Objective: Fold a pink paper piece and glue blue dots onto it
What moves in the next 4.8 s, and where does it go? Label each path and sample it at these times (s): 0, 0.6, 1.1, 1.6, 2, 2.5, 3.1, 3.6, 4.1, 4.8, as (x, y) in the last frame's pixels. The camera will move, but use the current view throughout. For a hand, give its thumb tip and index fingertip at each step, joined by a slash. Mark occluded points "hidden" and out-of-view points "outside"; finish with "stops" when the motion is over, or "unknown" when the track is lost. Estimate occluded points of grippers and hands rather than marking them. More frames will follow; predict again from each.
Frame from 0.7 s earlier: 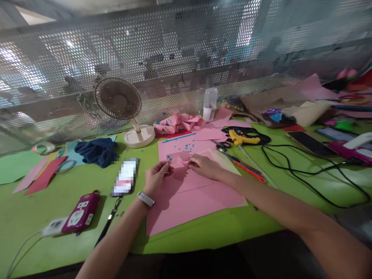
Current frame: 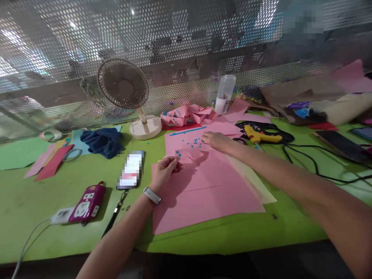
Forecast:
small folded pink paper piece with blue dots: (187, 156) (187, 154) (190, 158) (188, 157) (189, 157) (194, 164) (196, 164) stops
tiny blue paper dot: hidden hidden (199, 172) (200, 171) (202, 170) (204, 168) (203, 166) (202, 163) (200, 161) (200, 166)
left hand: (180, 159)/(180, 162) (180, 159)/(180, 161) (183, 159)/(182, 161) (182, 159)/(182, 162) (182, 160)/(182, 162) (189, 164)/(189, 168) (192, 167)/(192, 169) (195, 169)/(194, 172) stops
right hand: (205, 142)/(204, 143) (205, 143)/(203, 145) (201, 165)/(202, 167) (201, 191)/(196, 172) (208, 157)/(202, 158) (202, 166)/(202, 167) (202, 164)/(201, 162) (206, 168)/(196, 164) (207, 163)/(198, 160) (204, 167)/(197, 163)

